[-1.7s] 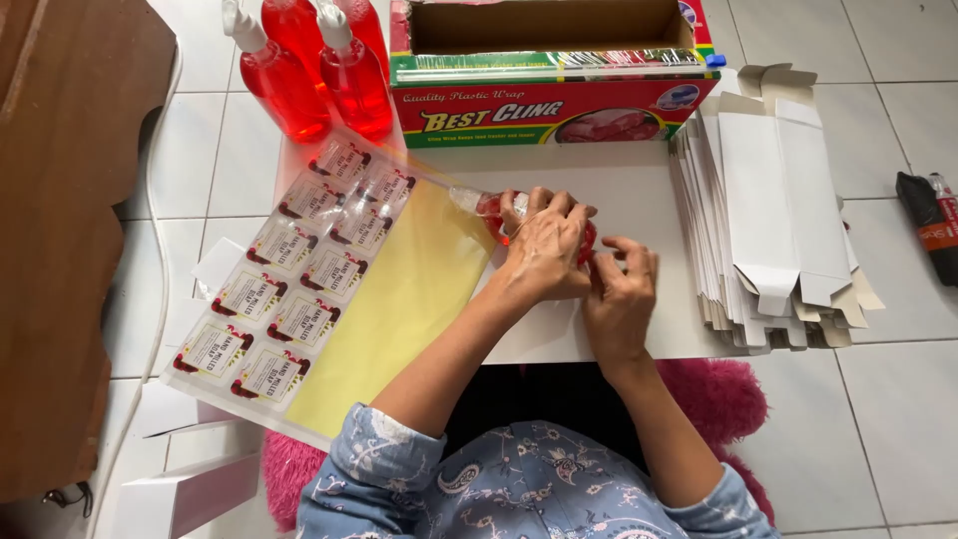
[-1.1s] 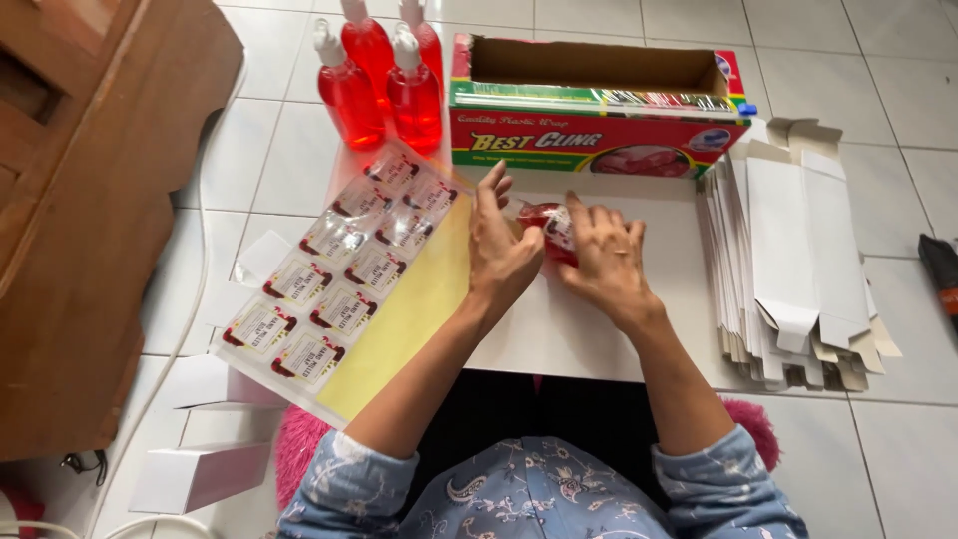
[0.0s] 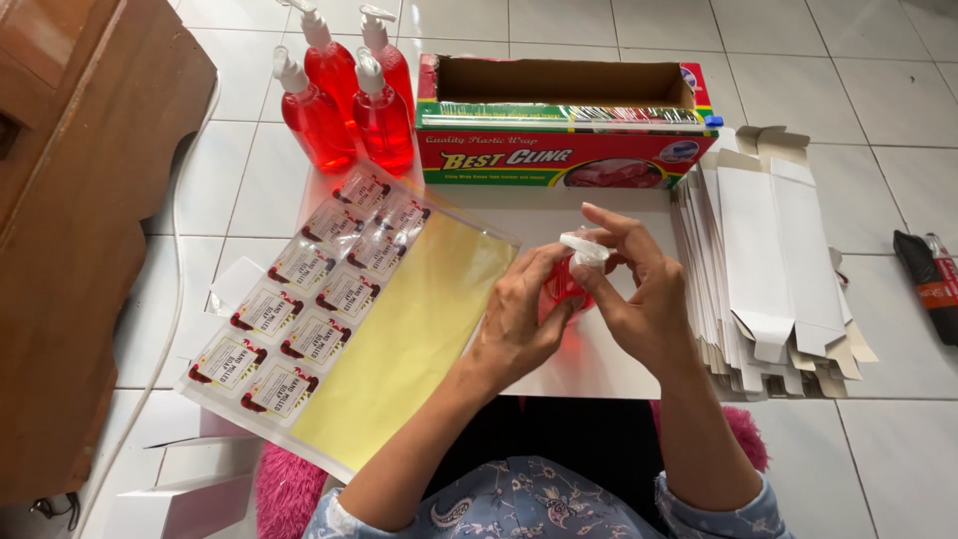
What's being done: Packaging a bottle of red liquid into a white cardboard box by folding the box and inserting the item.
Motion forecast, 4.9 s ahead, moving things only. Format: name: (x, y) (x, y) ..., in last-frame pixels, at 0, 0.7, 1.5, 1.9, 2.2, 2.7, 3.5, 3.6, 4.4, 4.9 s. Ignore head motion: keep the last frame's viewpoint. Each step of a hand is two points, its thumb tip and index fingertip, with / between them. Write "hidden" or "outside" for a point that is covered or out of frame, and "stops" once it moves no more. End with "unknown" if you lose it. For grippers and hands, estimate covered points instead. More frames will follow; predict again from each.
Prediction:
labeled pump bottle of red liquid: (569, 279) (574, 297) (575, 303) (579, 299) (576, 306) (593, 309) (588, 305) (585, 304) (592, 320) (583, 317)
left hand: (582, 301)/(580, 246) (596, 289)/(595, 237) (604, 295)/(603, 250) (592, 286)/(601, 244) (603, 295)/(597, 250) (591, 289)/(612, 272) (594, 301)/(565, 252) (607, 306)/(564, 240) (594, 299)/(611, 284) (587, 333)/(613, 293)
right hand: (572, 271)/(585, 207) (614, 263)/(611, 268) (590, 266)/(588, 264) (625, 299)/(619, 299) (593, 296)/(618, 256) (634, 275)/(631, 270) (613, 284)/(616, 282) (602, 282)/(615, 270) (602, 322)/(606, 318) (590, 332)/(589, 329)

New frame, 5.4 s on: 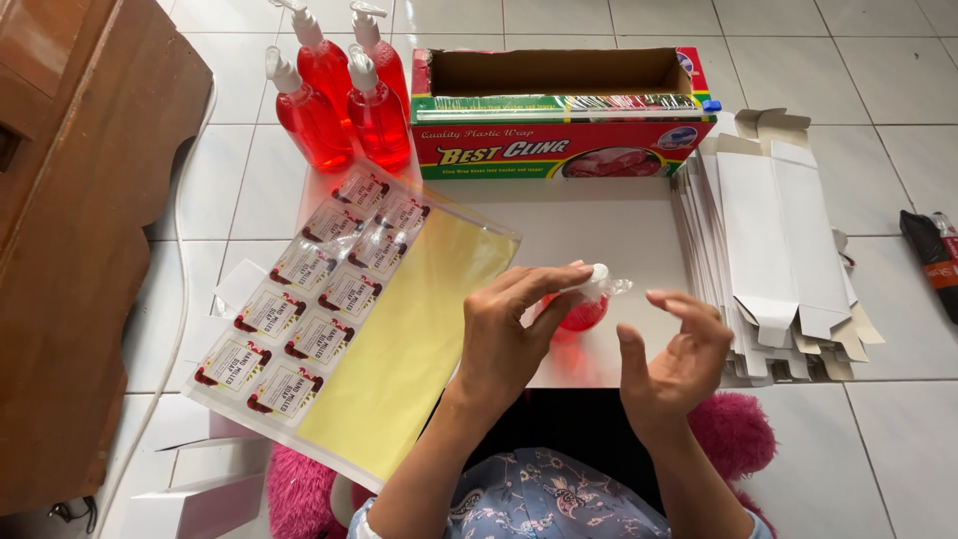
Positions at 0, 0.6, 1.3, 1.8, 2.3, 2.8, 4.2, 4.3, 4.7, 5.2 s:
labeled pump bottle of red liquid: (581, 305) (587, 310) (582, 303) (598, 314) (595, 320) (591, 310) (571, 296) (567, 294) stops
left hand: (579, 293)/(590, 277) (581, 296)/(592, 280) (593, 301)/(589, 250) (613, 309)/(619, 276) (603, 320)/(609, 263) (583, 309)/(597, 244) (582, 311)/(559, 253) (584, 315)/(542, 247) (570, 310)/(540, 252) (567, 320)/(535, 259)
right hand: (621, 320)/(667, 301) (605, 294)/(613, 293) (617, 286)/(624, 276) (637, 305)/(643, 311) (601, 322)/(611, 324) (596, 324)/(597, 288) (562, 299)/(591, 251) (564, 312)/(624, 241) (540, 306)/(578, 248) (534, 309)/(591, 250)

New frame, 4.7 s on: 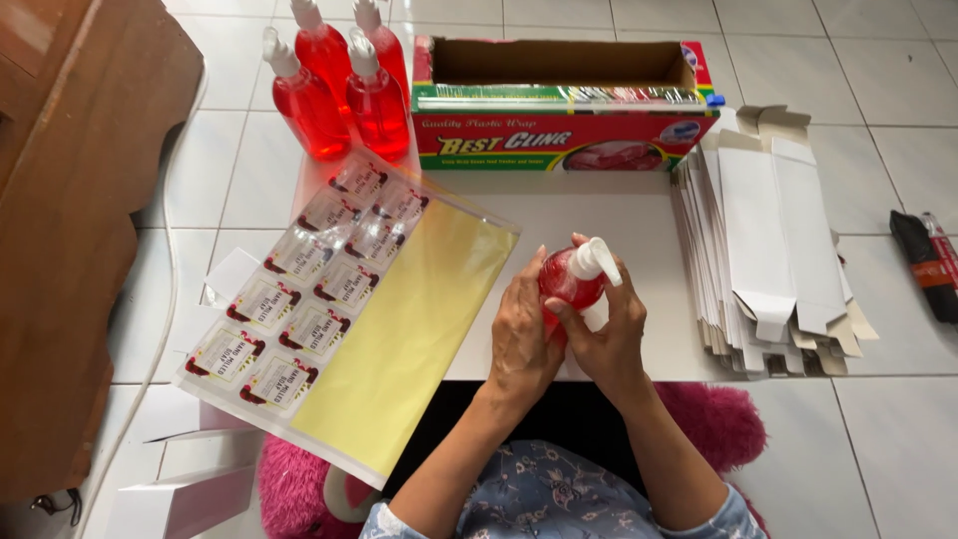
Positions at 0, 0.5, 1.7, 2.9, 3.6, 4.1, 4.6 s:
labeled pump bottle of red liquid: (570, 280) (569, 281) (583, 212) (542, 184) (536, 171) stops
left hand: (572, 305)/(543, 246) (568, 315)/(537, 253) (549, 304)/(496, 250) (532, 294)/(507, 252) (536, 303)/(516, 257) (621, 284)/(606, 232) (558, 185)/(499, 152)
right hand: (542, 300)/(583, 243) (535, 303)/(595, 245) (567, 225)/(594, 199) (507, 205)/(570, 161) (541, 242)/(581, 190) (687, 282)/(729, 251) (555, 229)/(547, 177)

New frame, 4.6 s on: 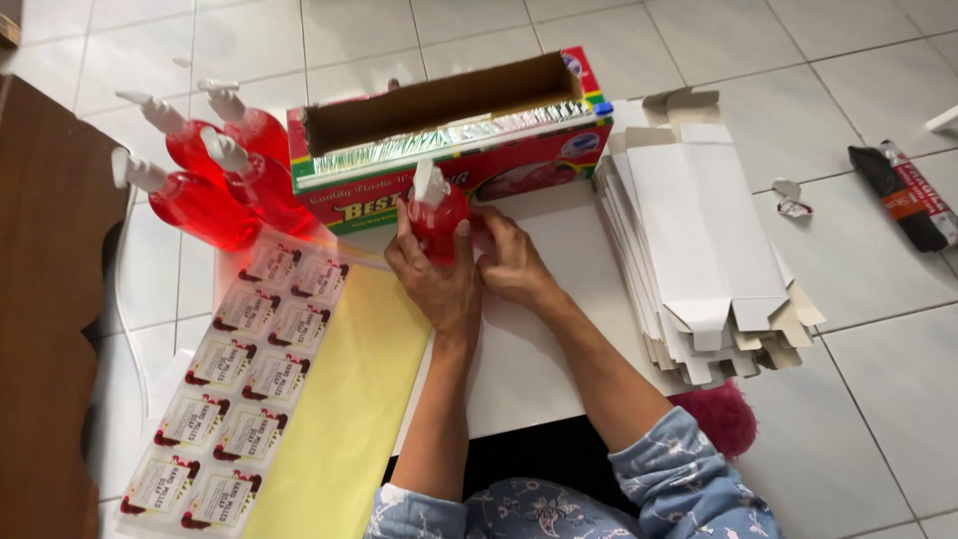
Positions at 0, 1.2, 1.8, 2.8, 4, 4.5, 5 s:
labeled pump bottle of red liquid: (437, 219) (479, 201) (463, 212) (455, 211) stops
white cardboard box: (700, 225) (700, 225) (700, 225) (700, 225) (667, 217) (669, 210) (575, 320)
left hand: (471, 222)/(402, 202) (441, 227)/(448, 187) (467, 212)/(445, 173) (459, 221)/(434, 185) (618, 275)/(624, 244) (636, 281)/(629, 244) (597, 413)/(567, 279)
right hand: (487, 261)/(466, 210) (451, 234)/(492, 176) (483, 217)/(470, 173) (488, 210)/(465, 198) (608, 293)/(672, 243) (682, 276)/(691, 251) (667, 470)/(673, 418)

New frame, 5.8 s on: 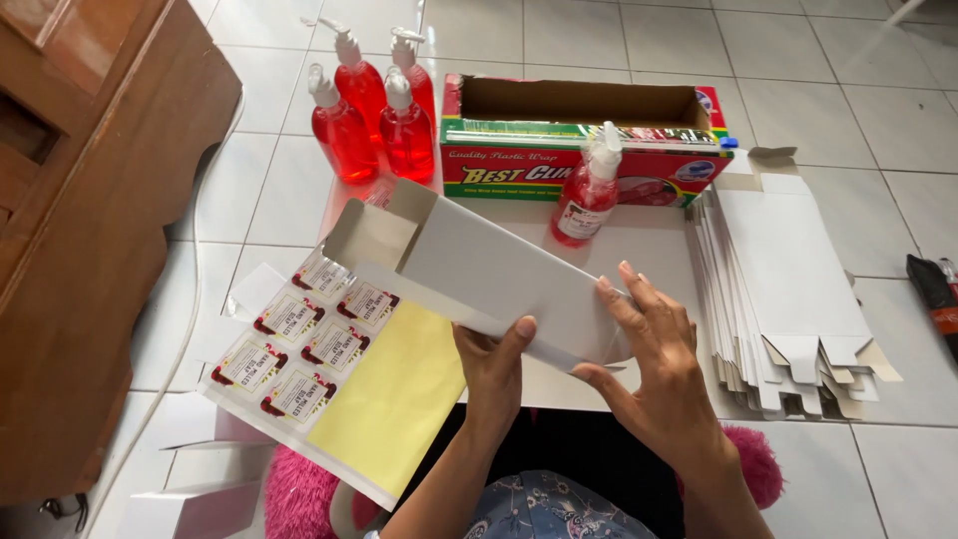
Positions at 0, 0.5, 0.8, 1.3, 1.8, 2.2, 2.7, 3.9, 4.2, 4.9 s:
white cardboard box: (501, 279) (494, 267) (515, 269) (542, 270) (474, 286) (464, 288) (488, 282) (564, 329) (588, 327) (567, 297)
left hand: (530, 329)/(494, 290) (538, 298)/(489, 276) (502, 295)/(429, 275) (502, 334)/(415, 289) (490, 328)/(454, 282) (462, 332)/(474, 297) (507, 342)/(484, 295) (617, 464)/(680, 274) (603, 448)/(636, 263) (592, 337)/(582, 270)
right hand: (569, 366)/(601, 287) (553, 321)/(573, 240) (573, 313)/(601, 243) (600, 300)/(634, 293) (547, 363)/(577, 357) (615, 354)/(631, 319) (590, 347)/(605, 332) (689, 344)/(689, 327) (660, 341)/(666, 318) (658, 325)/(645, 295)

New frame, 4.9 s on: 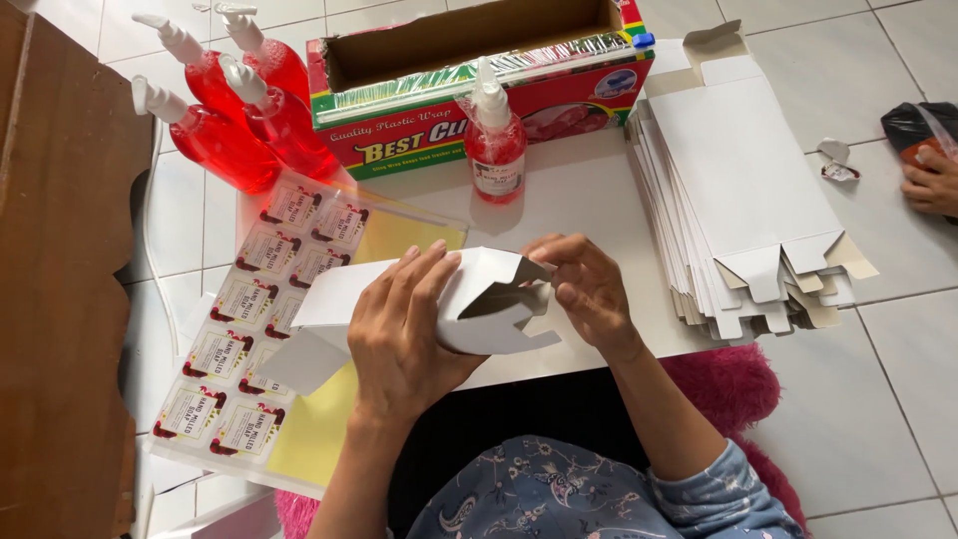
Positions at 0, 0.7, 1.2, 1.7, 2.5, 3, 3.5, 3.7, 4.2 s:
white cardboard box: (412, 304) (384, 324) (369, 353) (375, 361) (376, 359) (374, 357) (361, 352) stops
left hand: (495, 319)/(452, 257) (493, 377)/(451, 272) (467, 363)/(427, 299) (463, 392)/(464, 341) (473, 373)/(455, 367) (466, 360)/(449, 349) (453, 364)/(445, 339) (449, 364)/(445, 337) (476, 369)/(438, 329)
right hand: (556, 294)/(539, 263) (541, 342)/(490, 318) (566, 371)/(544, 295) (515, 366)/(520, 335) (494, 382)/(491, 340) (493, 385)/(501, 371) (488, 357)/(474, 355) (474, 355)/(460, 348) (472, 394)/(487, 316)

